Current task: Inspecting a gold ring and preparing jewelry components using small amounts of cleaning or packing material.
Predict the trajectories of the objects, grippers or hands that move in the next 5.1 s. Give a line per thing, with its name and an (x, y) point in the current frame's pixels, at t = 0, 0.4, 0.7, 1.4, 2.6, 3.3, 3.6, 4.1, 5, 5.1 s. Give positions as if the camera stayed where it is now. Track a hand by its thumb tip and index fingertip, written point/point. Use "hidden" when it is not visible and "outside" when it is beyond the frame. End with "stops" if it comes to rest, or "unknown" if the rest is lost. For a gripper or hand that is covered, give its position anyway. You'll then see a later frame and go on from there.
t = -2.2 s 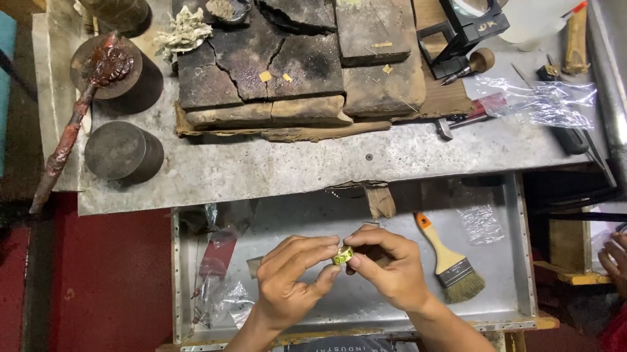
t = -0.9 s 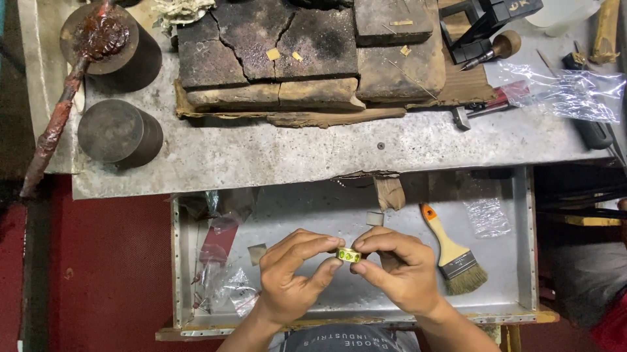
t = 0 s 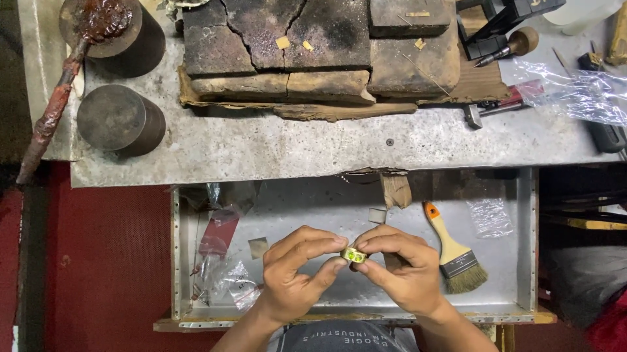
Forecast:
gold ring with green stones: (355, 255) (357, 260) (355, 260) (356, 262) (354, 265) (352, 262) (352, 263) (352, 262) (349, 267) (349, 267)
left hand: (344, 260)/(342, 242) (360, 276)/(353, 259) (363, 277)/(350, 260) (363, 281)/(332, 251) (360, 281)/(333, 256) (341, 268)/(337, 253) (341, 268)/(337, 254) (342, 267)/(337, 253) (339, 262)/(339, 251) (340, 261)/(339, 252)
right hand: (357, 265)/(361, 249) (366, 255)/(361, 235) (363, 262)/(360, 244) (364, 264)/(360, 245) (361, 267)/(359, 249) (361, 268)/(362, 252) (362, 269)/(363, 252) (362, 268)/(362, 252) (347, 285)/(355, 271) (347, 286)/(355, 271)

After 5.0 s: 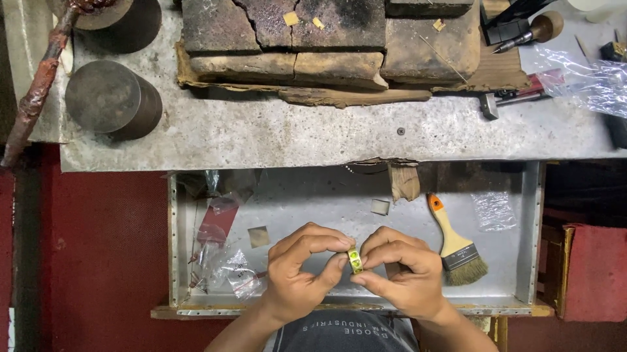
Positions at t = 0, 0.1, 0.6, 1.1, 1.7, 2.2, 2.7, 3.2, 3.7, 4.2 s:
right hand: (352, 279)/(361, 265) (352, 280)/(360, 265) (353, 280)/(361, 266) (353, 284)/(362, 265) (367, 269)/(374, 252) (367, 272)/(373, 254) (369, 270)/(373, 252) (367, 270)/(371, 253) stops

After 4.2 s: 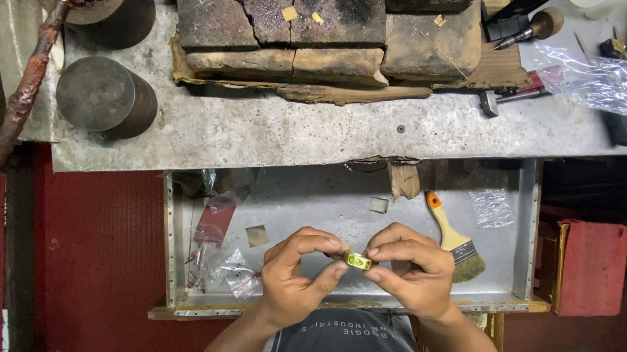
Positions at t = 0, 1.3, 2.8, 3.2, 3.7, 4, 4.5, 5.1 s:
left hand: (346, 264)/(337, 247) (350, 263)/(342, 242) (364, 283)/(337, 250) stops
right hand: (365, 273)/(370, 254) (362, 274)/(366, 260) (370, 279)/(379, 240) (372, 278)/(382, 240) (373, 277)/(380, 240) stops

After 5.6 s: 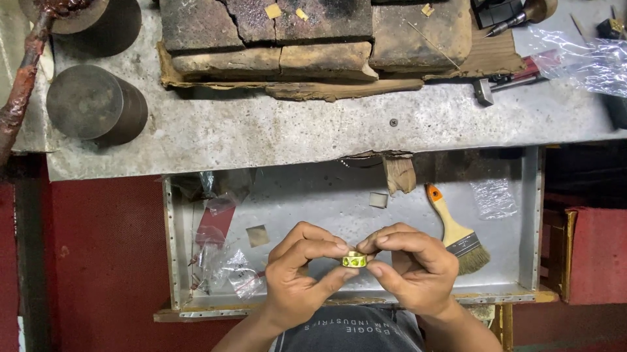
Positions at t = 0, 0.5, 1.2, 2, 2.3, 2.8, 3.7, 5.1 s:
left hand: (355, 268)/(344, 248) (356, 268)/(344, 251) (359, 282)/(347, 259) (362, 283)/(348, 262) (362, 283)/(348, 262) (362, 285)/(348, 260) (352, 265)/(342, 251) (351, 279)/(352, 255)
right hand: (368, 265)/(377, 242) (367, 265)/(376, 242) (374, 259)/(379, 243) (374, 259)/(379, 245) (372, 258)/(377, 244) (373, 262)/(378, 244) (363, 284)/(379, 255) (358, 291)/(370, 250)

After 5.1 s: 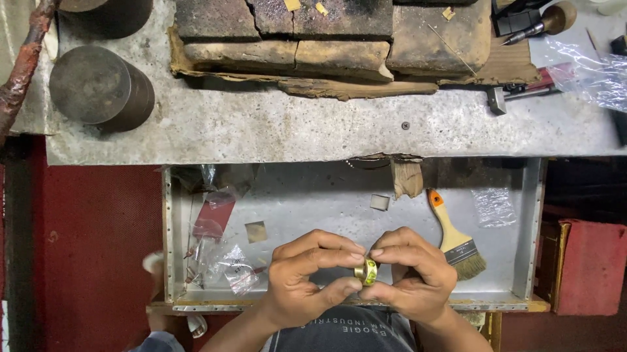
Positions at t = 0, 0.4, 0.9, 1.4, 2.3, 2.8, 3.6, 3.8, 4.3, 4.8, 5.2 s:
left hand: (358, 283)/(359, 258) (357, 286)/(360, 257) (363, 291)/(355, 260) (361, 285)/(357, 256) (358, 276)/(356, 256) (356, 276)/(355, 258) (355, 276)/(353, 256) (355, 276)/(353, 256) (354, 269)/(353, 251) (354, 267)/(353, 251) (358, 266)/(356, 249)
right hand: (362, 294)/(376, 253) (362, 295)/(376, 254) (360, 293)/(371, 254) (363, 291)/(376, 252) (376, 273)/(381, 254) (376, 274)/(381, 252) (373, 272)/(377, 253) (373, 274)/(378, 254) stops

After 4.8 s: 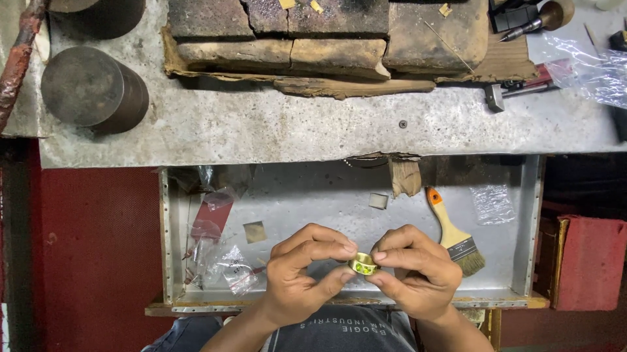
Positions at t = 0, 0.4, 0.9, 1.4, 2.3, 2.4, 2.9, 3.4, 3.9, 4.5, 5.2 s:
left hand: (352, 268)/(351, 251) (356, 266)/(354, 249) (355, 272)/(352, 252) (354, 277)/(351, 259) (352, 271)/(349, 255) (351, 271)/(350, 255) (351, 271)/(350, 254) (365, 278)/(355, 263) stops
right hand: (370, 276)/(376, 255) (372, 278)/(378, 256) (373, 278)/(377, 254) (367, 269)/(371, 248) (368, 271)/(374, 250) (369, 271)/(375, 250) (369, 271)/(375, 250) (369, 260)/(372, 244) (373, 265)/(374, 243) (381, 260)/(380, 239) (386, 260)/(388, 232)

